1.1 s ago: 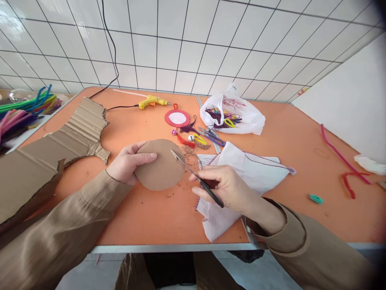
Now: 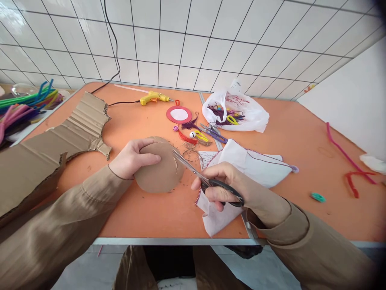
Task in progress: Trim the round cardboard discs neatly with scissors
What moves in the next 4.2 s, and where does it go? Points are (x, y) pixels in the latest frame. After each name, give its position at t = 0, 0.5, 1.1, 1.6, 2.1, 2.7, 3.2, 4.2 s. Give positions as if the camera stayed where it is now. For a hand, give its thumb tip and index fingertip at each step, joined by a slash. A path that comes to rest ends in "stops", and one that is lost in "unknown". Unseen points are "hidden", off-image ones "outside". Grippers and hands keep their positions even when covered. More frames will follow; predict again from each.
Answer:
left hand: (165, 156)/(165, 150) (161, 150)/(160, 145) (164, 154)/(161, 149) (163, 152)/(159, 144) (162, 157)/(163, 147) (163, 155)/(162, 148) (165, 157)/(165, 149) (165, 157)/(166, 150)
right hand: (202, 196)/(196, 192) (205, 198)/(197, 193) (197, 198)/(195, 193) (198, 197)/(195, 191) (197, 197)/(194, 192) (195, 195)/(192, 190) (191, 195)/(191, 191) (195, 195)/(203, 202)

